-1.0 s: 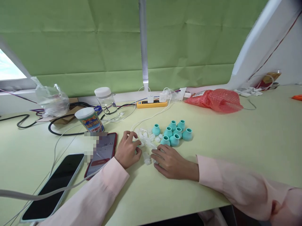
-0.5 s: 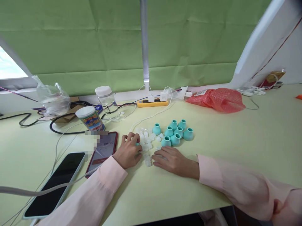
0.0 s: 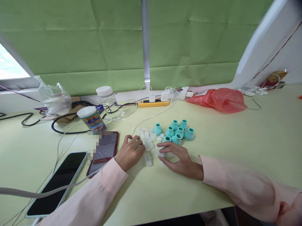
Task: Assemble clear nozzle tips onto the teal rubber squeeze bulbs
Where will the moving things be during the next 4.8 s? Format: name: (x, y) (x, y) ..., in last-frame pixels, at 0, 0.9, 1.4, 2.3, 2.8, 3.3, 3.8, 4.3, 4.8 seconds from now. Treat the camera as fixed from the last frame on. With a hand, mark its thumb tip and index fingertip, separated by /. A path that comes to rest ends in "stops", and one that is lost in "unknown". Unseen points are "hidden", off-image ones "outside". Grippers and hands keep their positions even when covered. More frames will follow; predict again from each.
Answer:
teal rubber squeeze bulb: (167, 140) (167, 140) (167, 140) (167, 140) (167, 143) (164, 145) (166, 151) (167, 157) (166, 159)
clear plastic connector tube: (161, 153) (160, 159) (159, 160) (156, 160) (150, 149) (150, 151) (152, 153) (154, 155) (154, 158)
left hand: (145, 148)/(146, 150) (157, 161)/(160, 159) (156, 164)/(161, 158) (157, 163)/(157, 158) (150, 151)/(152, 146) (150, 153)/(151, 148) (153, 161)/(151, 151) (156, 161)/(157, 152) (156, 161)/(159, 156)
right hand: (162, 157)/(160, 155) (160, 163)/(162, 160) (160, 163)/(163, 160) (159, 166)/(160, 160) (164, 144)/(164, 133) (166, 150)/(171, 145) (163, 154)/(162, 147) (162, 159)/(159, 152) (163, 159)/(160, 155)

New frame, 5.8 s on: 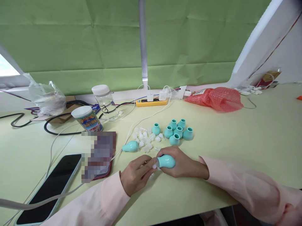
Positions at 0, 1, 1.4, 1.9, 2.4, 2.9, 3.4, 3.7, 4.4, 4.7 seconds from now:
teal rubber squeeze bulb: (167, 162) (172, 151) (171, 156) (168, 158) (167, 160) (165, 161) (165, 162) (172, 152) (186, 119) (187, 119)
clear plastic connector tube: (156, 164) (165, 147) (162, 152) (157, 154) (157, 155) (155, 156) (155, 157) (161, 148) (189, 113) (190, 113)
translucent cone nozzle tip: hidden hidden (151, 154) (148, 152) (149, 153) (148, 153) (148, 154) (153, 145) (190, 107) (191, 109)
left hand: (153, 168)/(160, 161) (160, 174)/(165, 162) (147, 159)/(153, 150) (149, 154)/(149, 148) (150, 155)/(150, 150) (151, 155)/(152, 151) (151, 156)/(153, 151) (148, 159)/(150, 148) (151, 170)/(150, 163) (148, 162)/(148, 158)
right hand: (162, 166)/(159, 165) (162, 152)/(163, 150) (160, 159)/(160, 153) (159, 160)/(159, 156) (159, 163)/(157, 156) (157, 163)/(157, 158) (157, 164)/(156, 159) (164, 155)/(161, 147) (187, 114)/(188, 113) (186, 116)/(189, 112)

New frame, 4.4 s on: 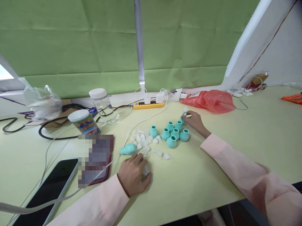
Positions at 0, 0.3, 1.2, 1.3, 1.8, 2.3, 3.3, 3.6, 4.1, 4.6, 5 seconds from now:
teal rubber squeeze bulb: (128, 149) (128, 149) (128, 149) (128, 149) (128, 149) (132, 148) (122, 150) stops
left hand: (149, 172)/(148, 166) (146, 164)/(146, 161) (134, 153)/(139, 151) (131, 151)/(138, 152) (136, 154)/(139, 153) (136, 153)/(139, 154) (144, 157)/(149, 157) (144, 157)/(147, 157) (144, 158)/(148, 158) (146, 160)/(150, 154) (146, 162)/(151, 157)
right hand: (183, 117)/(184, 115) (182, 118)/(185, 115) (154, 160)/(143, 157) (154, 159)/(144, 155) (152, 159)/(147, 154) (153, 156)/(146, 154) (152, 160)/(149, 156) (152, 161)/(149, 157) (152, 160)/(149, 156) (154, 155)/(150, 154) (153, 157)/(150, 157)

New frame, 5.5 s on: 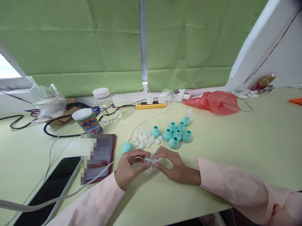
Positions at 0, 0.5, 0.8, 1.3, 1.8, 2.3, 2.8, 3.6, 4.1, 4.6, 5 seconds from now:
teal rubber squeeze bulb: (174, 143) (174, 143) (172, 143) (170, 142) (169, 143) (157, 171) (162, 163) (164, 165) stops
clear plastic connector tube: (151, 160) (147, 154) (146, 153) (145, 153) (145, 152) (145, 152) (148, 157) (151, 163) stops
left hand: (152, 164)/(152, 157) (148, 158)/(149, 148) (147, 155)/(147, 151) (147, 158)/(145, 149) (147, 157)/(145, 149) (143, 151)/(144, 148) (147, 159)/(147, 154) (154, 168)/(152, 163) (153, 171)/(153, 166) (154, 170)/(156, 167) (139, 151)/(142, 141)
right hand: (156, 165)/(153, 160) (163, 149)/(163, 143) (166, 141)/(171, 137) (167, 143)/(165, 141) (168, 143)/(166, 142) (158, 178)/(152, 164) (156, 169)/(154, 159) (161, 166)/(157, 163) (159, 174)/(159, 167) (158, 177)/(158, 169) (156, 173)/(157, 165)

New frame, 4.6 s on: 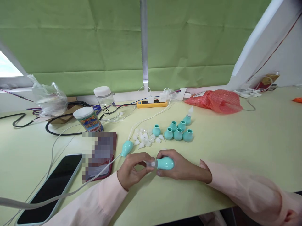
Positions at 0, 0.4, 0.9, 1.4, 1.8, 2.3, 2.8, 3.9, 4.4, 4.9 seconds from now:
teal rubber squeeze bulb: (166, 163) (167, 164) (167, 163) (169, 154) (170, 153) (169, 156) (170, 157) (170, 155) (163, 118) (164, 126)
clear plastic connector tube: (153, 164) (153, 163) (152, 162) (154, 154) (156, 154) (156, 155) (156, 157) (158, 151) (165, 110) (166, 118)
translucent cone nozzle tip: hidden hidden (142, 146) (143, 149) (147, 154) (148, 153) (148, 155) (151, 147) (165, 104) (166, 113)
left hand: (155, 168)/(157, 165) (140, 149)/(143, 139) (142, 148)/(143, 150) (142, 152)/(145, 146) (149, 159)/(145, 153) (148, 156)/(148, 151) (150, 159)/(149, 154) (148, 157)/(149, 147) (138, 152)/(146, 147) (140, 149)/(141, 149)
right hand: (159, 175)/(160, 167) (157, 171)/(159, 164) (156, 168)/(158, 162) (159, 159)/(160, 152) (161, 159)/(161, 152) (159, 160)/(160, 153) (160, 162)/(160, 156) (160, 156)/(158, 150) (164, 113)/(164, 106) (162, 120)/(163, 110)

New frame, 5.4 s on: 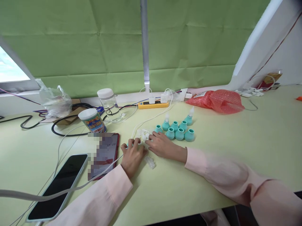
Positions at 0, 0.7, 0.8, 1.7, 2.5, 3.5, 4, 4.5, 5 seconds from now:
teal rubber squeeze bulb: (170, 134) (170, 134) (170, 134) (170, 134) (170, 134) (170, 134) (170, 133) (168, 133) (165, 157)
clear plastic connector tube: hidden (151, 143) (150, 142) (151, 154) (155, 153) (150, 157) (147, 152) (145, 150) (149, 153)
left hand: (145, 150)/(143, 150) (146, 149)/(146, 148) (146, 149)/(146, 149) (148, 149)/(147, 158) (150, 158)/(156, 148) (152, 160)/(152, 153) (149, 155)/(149, 147) (149, 152)/(142, 148) (150, 152)/(150, 152)
right hand: (149, 147)/(148, 144) (149, 145)/(147, 139) (150, 146)/(149, 140) (154, 158)/(152, 152) (155, 159)/(155, 153) (160, 157)/(159, 144) (169, 135)/(174, 130) (168, 138)/(167, 130) (160, 161)/(158, 152)

